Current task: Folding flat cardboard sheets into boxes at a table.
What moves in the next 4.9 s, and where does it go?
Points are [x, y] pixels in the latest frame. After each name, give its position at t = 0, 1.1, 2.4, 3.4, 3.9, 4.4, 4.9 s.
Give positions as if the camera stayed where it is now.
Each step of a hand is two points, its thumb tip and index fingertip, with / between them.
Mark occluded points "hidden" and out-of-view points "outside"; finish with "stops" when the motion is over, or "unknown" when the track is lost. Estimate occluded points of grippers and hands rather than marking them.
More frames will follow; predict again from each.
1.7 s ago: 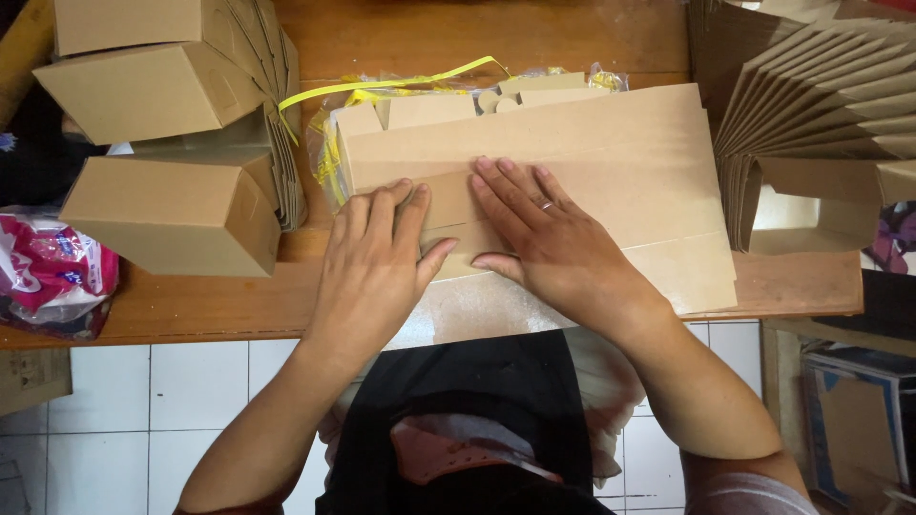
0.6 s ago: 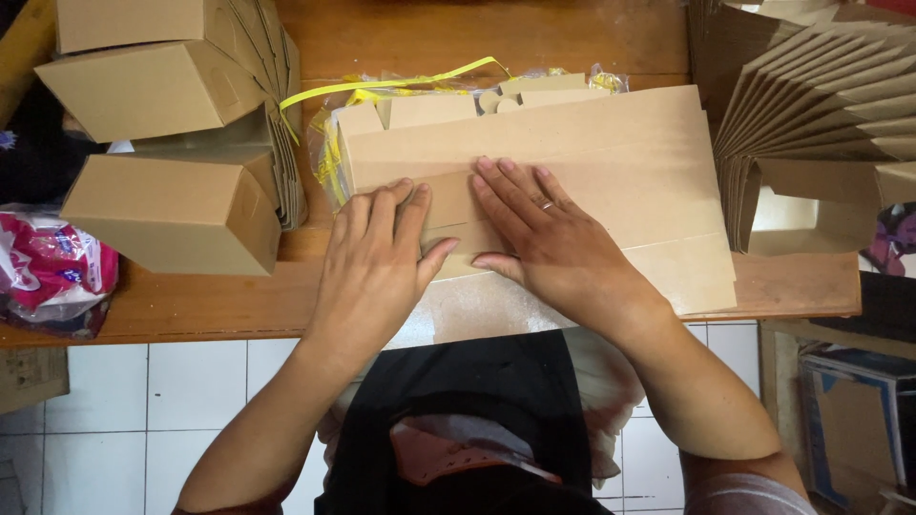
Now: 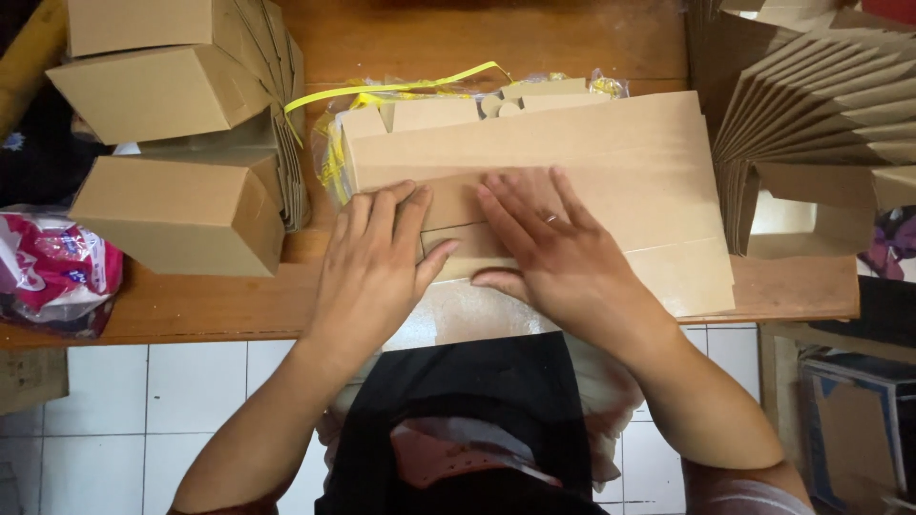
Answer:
left hand: [456, 243]/[425, 192] [482, 249]/[451, 191] [478, 253]/[468, 204] [483, 241]/[478, 188] [483, 245]/[478, 191] [485, 242]/[473, 189] [480, 250]/[483, 185]
right hand: [471, 284]/[478, 189] [538, 204]/[536, 132] [536, 171]/[539, 115] [531, 177]/[522, 115] [534, 179]/[512, 107] [531, 227]/[526, 172] [477, 218]/[524, 168]

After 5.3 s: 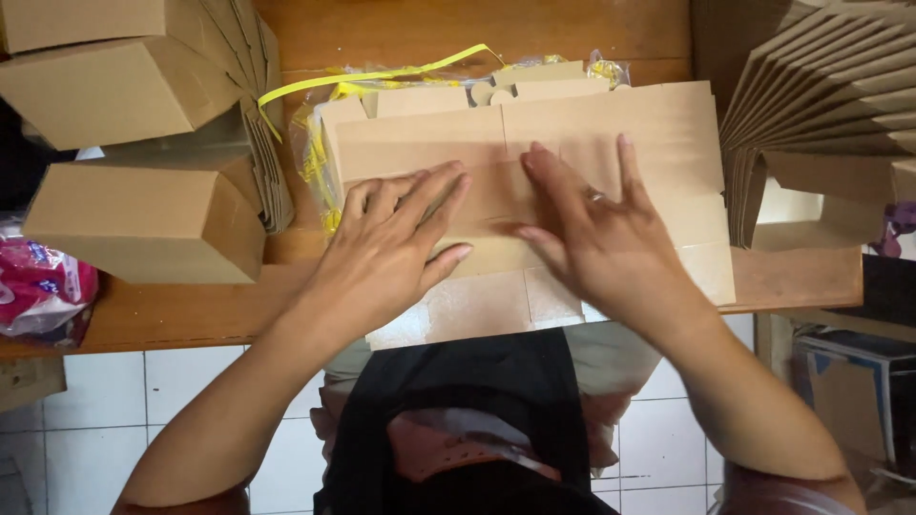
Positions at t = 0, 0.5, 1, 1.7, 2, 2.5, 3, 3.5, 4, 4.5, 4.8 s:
brown die-cut cardboard box blank: [524, 209] [534, 208] [531, 217] [531, 210] [539, 210] [556, 212] [542, 196] [539, 184] [538, 174] [529, 175] [531, 173]
left hand: [469, 249]/[465, 182] [466, 256]/[465, 197] [518, 337]/[514, 280] [550, 350]/[538, 277] [551, 348]/[537, 266] [526, 270]/[535, 241] [587, 358]/[582, 356] [612, 342]/[591, 248] [584, 322]/[586, 244] [590, 329]/[575, 245] [588, 331]/[569, 247]
right hand: [515, 241]/[534, 156] [549, 323]/[544, 271] [555, 330]/[545, 289] [542, 275]/[581, 193] [558, 279]/[615, 174] [641, 334]/[629, 266] [619, 286]/[598, 259] [600, 250]/[660, 163] [655, 328]/[672, 281] [658, 274]/[693, 224] [652, 269]/[724, 225]

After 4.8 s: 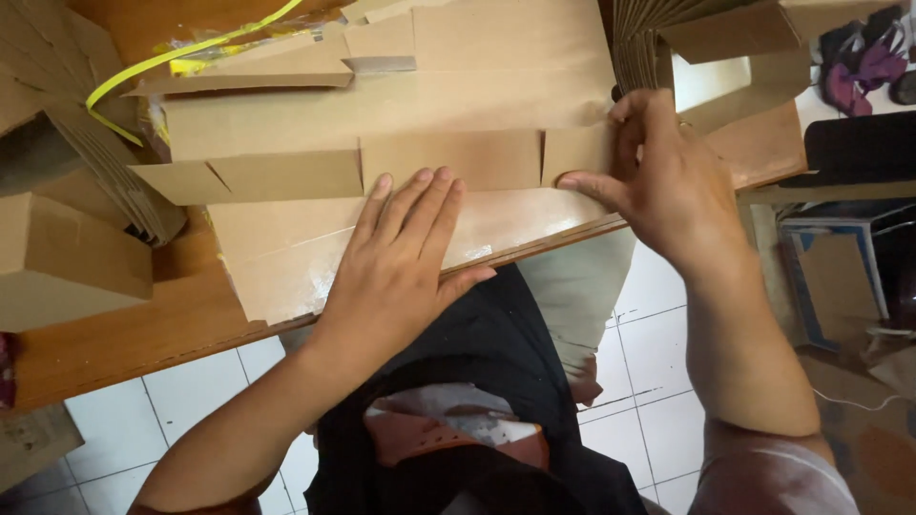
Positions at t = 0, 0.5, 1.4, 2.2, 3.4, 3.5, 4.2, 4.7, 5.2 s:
brown die-cut cardboard box blank: [401, 114] [376, 106] [386, 142] [386, 145] [388, 149] [387, 150] [364, 154] [319, 164] [349, 167]
left hand: [498, 268]/[457, 185] [592, 262]/[548, 154] [586, 290]/[545, 202] [553, 276]/[541, 207] [534, 287]/[501, 198] [533, 287]/[499, 200] [529, 297]/[494, 224] [367, 250]/[324, 191] [332, 237]/[321, 210]
right hand: [564, 188]/[626, 121] [568, 170]/[589, 140] [545, 97]/[554, 31] [533, 105]/[553, 9] [472, 133]/[468, 33] [471, 134]/[461, 34] [410, 169]/[410, 119] [326, 162]/[302, 74] [361, 190]/[365, 130]

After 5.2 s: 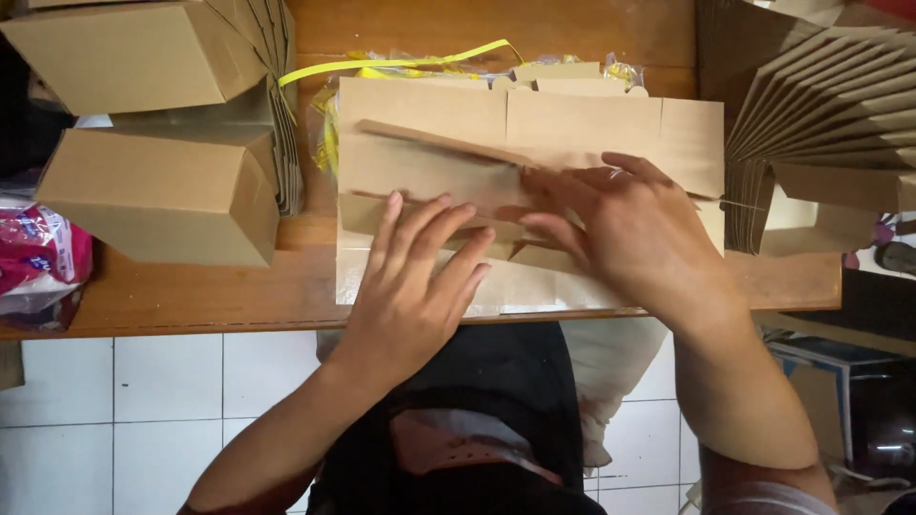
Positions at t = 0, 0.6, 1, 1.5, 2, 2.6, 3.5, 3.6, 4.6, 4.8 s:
brown die-cut cardboard box blank: [518, 207] [527, 203] [523, 169] [536, 186] [539, 192] [537, 201] [535, 170] [536, 170] [539, 178] [550, 192]
left hand: [485, 262]/[489, 237] [432, 198]/[409, 143] [417, 249]/[409, 234] [469, 367]/[448, 259] [479, 336]/[455, 281] [485, 317]/[470, 275] [523, 293]/[525, 244] [528, 299]/[525, 242] [427, 270]/[438, 245] [448, 269]/[440, 231]
right hand: [520, 229]/[529, 179] [460, 234]/[456, 190] [487, 217]/[492, 222] [593, 312]/[570, 249] [546, 319]/[521, 313] [558, 337]/[567, 313] [533, 274]/[535, 250] [525, 283]/[535, 252] [619, 291]/[626, 291] [661, 339]/[659, 336]

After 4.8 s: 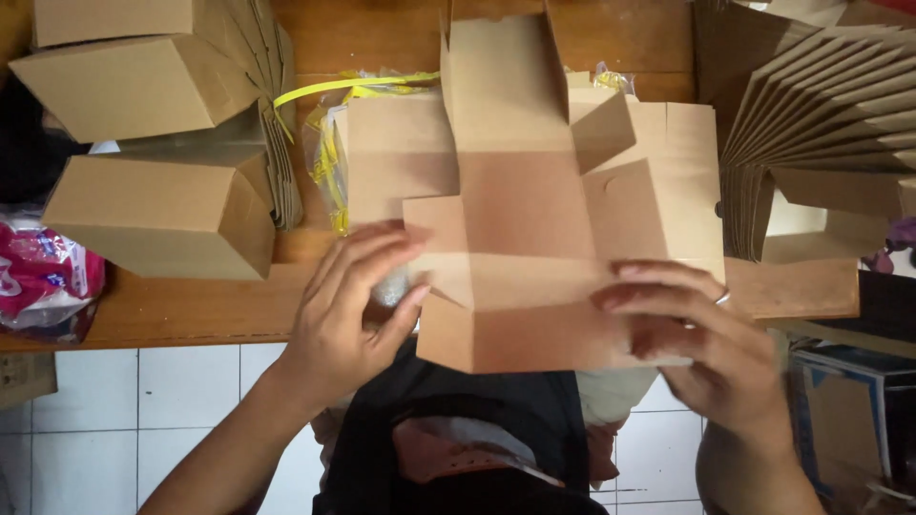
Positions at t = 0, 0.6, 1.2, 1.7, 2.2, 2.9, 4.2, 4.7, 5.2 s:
brown die-cut cardboard box blank: [524, 207] [517, 214] [514, 240] [523, 221] [508, 243] [526, 202] [529, 191] [522, 183] [533, 184]
left hand: [427, 284]/[415, 247] [354, 266]/[423, 250] [443, 310]/[453, 286] [474, 272]/[471, 261] [439, 276]/[444, 276] [461, 256]/[414, 238] [447, 296]/[459, 260] [431, 258]/[394, 193] [402, 230]/[398, 220]
right hand: [637, 355]/[638, 351] [611, 347]/[584, 322] [635, 281]/[588, 260] [585, 281]/[599, 226] [611, 270]/[567, 278] [571, 250]/[617, 273] [559, 291]/[561, 237] [588, 236]/[666, 161] [646, 240]/[675, 250]

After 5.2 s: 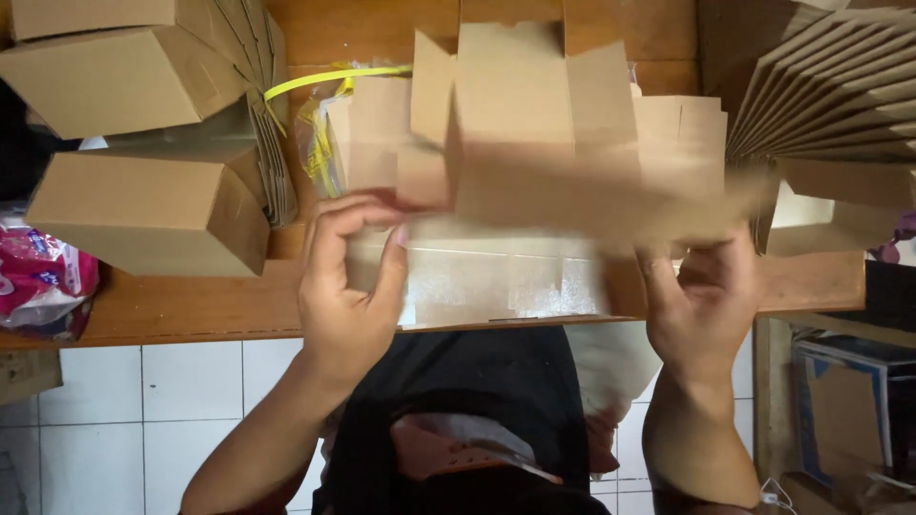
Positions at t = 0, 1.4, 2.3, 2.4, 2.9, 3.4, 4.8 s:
brown die-cut cardboard box blank: [530, 179] [549, 200] [530, 161] [526, 159] [527, 157] [548, 150] [539, 270]
left hand: [395, 228]/[391, 217] [456, 275]/[421, 265] [516, 289]/[528, 238] [528, 310]/[517, 240] [477, 306]/[472, 253] [463, 258]/[394, 177] [400, 229]/[371, 174]
right hand: [647, 235]/[676, 245] [601, 292]/[617, 260] [540, 251]/[533, 232] [531, 267]/[552, 229] [553, 289]/[559, 243] [641, 231]/[664, 191] [698, 322]/[671, 281]

